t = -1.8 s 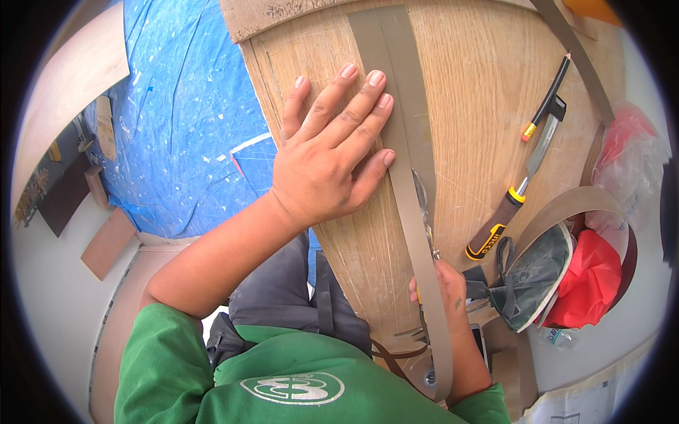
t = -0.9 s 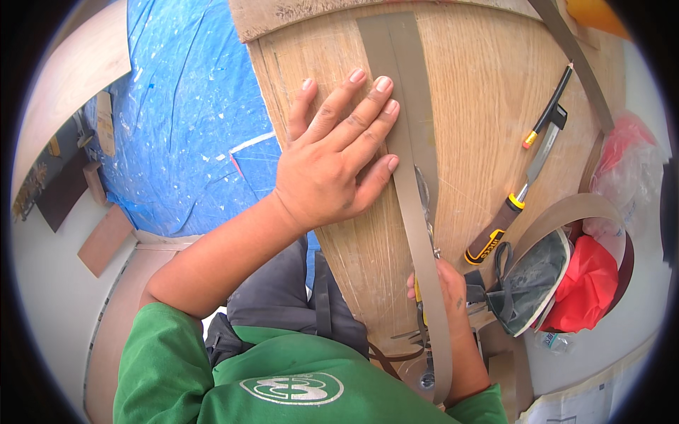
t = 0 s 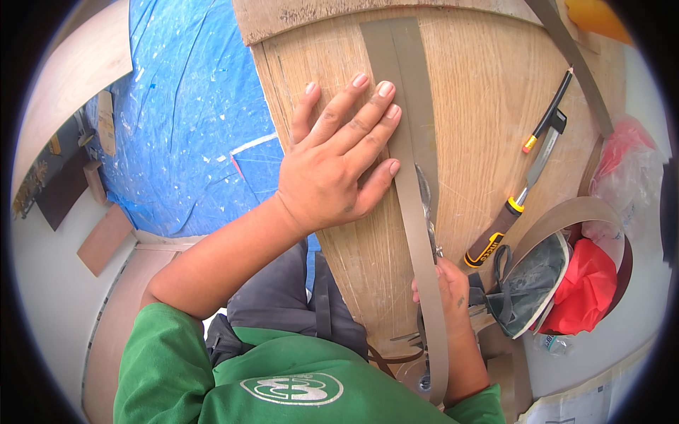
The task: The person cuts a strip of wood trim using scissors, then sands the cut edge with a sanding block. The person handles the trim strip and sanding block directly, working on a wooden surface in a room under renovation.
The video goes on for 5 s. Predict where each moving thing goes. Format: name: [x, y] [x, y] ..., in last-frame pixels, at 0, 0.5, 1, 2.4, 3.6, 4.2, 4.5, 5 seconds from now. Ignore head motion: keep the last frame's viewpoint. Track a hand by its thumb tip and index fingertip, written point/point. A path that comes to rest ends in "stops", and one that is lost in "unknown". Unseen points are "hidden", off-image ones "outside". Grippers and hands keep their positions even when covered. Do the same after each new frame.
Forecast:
yellow-handled tin snips: [433, 235] [434, 230] [435, 229] [436, 223] [433, 231] [434, 229] [434, 226] [435, 222]

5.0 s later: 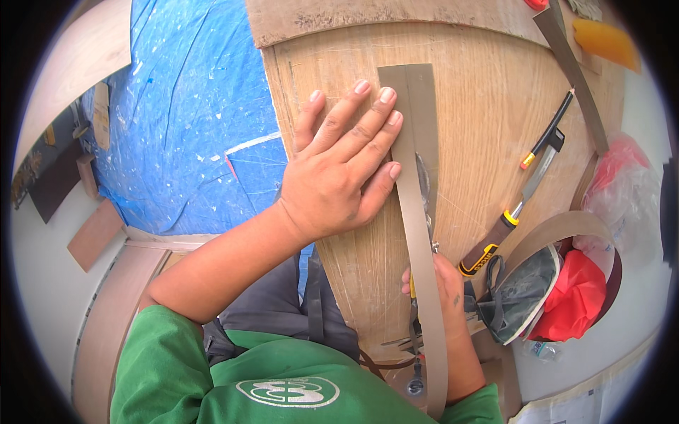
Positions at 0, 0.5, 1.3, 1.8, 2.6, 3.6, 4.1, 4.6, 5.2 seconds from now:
long brown trim strip: [418, 242] [418, 243] [420, 244] [425, 260] hidden [425, 258] hidden hidden [423, 257]
yellow-handled tin snips: [431, 231] [431, 227] [433, 223] [434, 241] [431, 236] [433, 228] [435, 226] [435, 221] [436, 215]
right hand: [423, 261]/[410, 263] [424, 256]/[410, 262] [426, 251]/[412, 253] [423, 271]/[416, 271] [421, 266]/[413, 264] [421, 261]/[414, 260] [429, 255]/[415, 257] [433, 250]/[414, 253] [432, 245]/[417, 252]

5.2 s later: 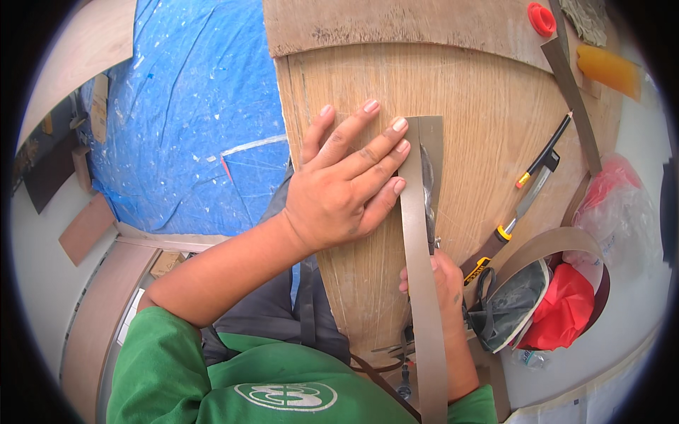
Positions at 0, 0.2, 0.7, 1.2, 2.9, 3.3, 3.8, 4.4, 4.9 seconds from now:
long brown trim strip: [420, 269] [421, 269] [417, 268] [433, 267] [431, 268] [431, 264] [440, 270] [450, 277] [487, 294]
yellow-handled tin snips: [432, 228] [432, 228] [433, 224] [435, 219] [437, 210] [436, 206] [437, 209] [442, 213] [479, 239]
right hand: [428, 257]/[411, 263] [427, 256]/[411, 262] [426, 252]/[415, 266] [424, 253]/[414, 258] [427, 247]/[411, 258] [427, 240]/[410, 253] [427, 239]/[414, 254] [435, 246]/[414, 246] [471, 275]/[448, 248]

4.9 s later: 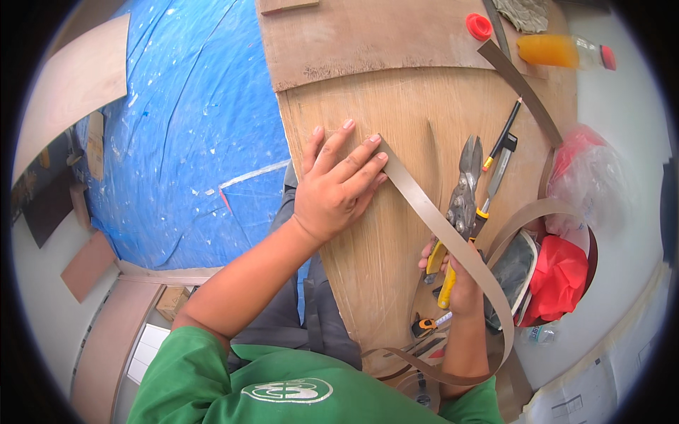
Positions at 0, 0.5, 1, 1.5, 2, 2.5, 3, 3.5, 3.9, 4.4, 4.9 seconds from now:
long brown trim strip: [474, 265] [469, 277] [428, 304] [415, 374] outside outside hidden hidden hidden hidden hidden
yellow-handled tin snips: [458, 220] [463, 298] [447, 374] outside [450, 388] [433, 339] [419, 343] stops
wooden sanding block with black sandpaper: hidden hidden [427, 339] [427, 339] [427, 339] [427, 339] [427, 339] [431, 329] [431, 321] [448, 366] hidden
left hand: [376, 179]/[382, 157] [364, 175]/[374, 161] [308, 208]/[307, 203] [299, 360]/[268, 348] unknown
right hand: [456, 249]/[434, 235] [437, 294]/[429, 283] [419, 350]/[404, 347] [435, 398]/[431, 387] [434, 358]/[429, 349] [404, 315]/[413, 315] [399, 309]/[417, 316] [423, 314]/[439, 319] [417, 313]/[434, 313] [443, 351]/[461, 344] unknown

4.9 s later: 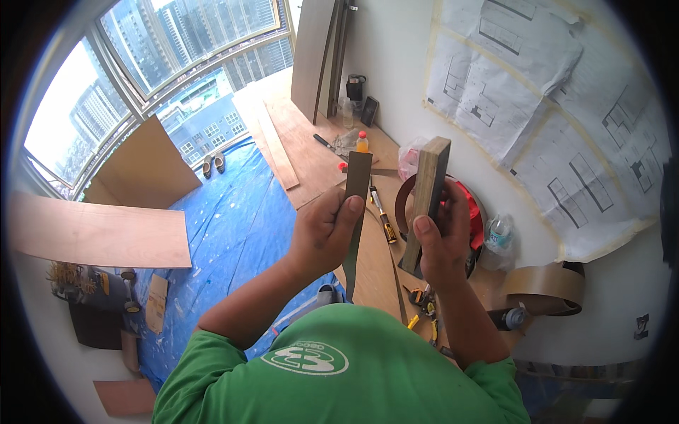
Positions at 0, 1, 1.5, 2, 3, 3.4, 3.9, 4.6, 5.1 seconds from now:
long brown trim strip: [353, 233] [344, 224] [343, 224] [372, 241] [375, 215] [379, 219] [373, 220] [361, 216] [359, 242]
wooden sanding block with black sandpaper: [426, 206] [377, 232] [379, 255] [412, 191] [392, 243] [401, 231] [383, 247] [425, 215] [392, 230]
left hand: [356, 198]/[352, 213] [343, 176]/[344, 195] [345, 165]/[342, 190] [377, 204]/[367, 220] [367, 143]/[372, 155] [378, 169]/[381, 176] [364, 157]/[367, 165] [357, 190]/[365, 182] [369, 195]/[385, 186]
right hand: [417, 215]/[437, 176] [378, 243]/[382, 201] [372, 264]/[389, 225] [397, 199]/[411, 173] [398, 255]/[385, 220] [412, 232]/[397, 204] [388, 245]/[385, 219] [418, 216]/[432, 176] [393, 253]/[409, 193]

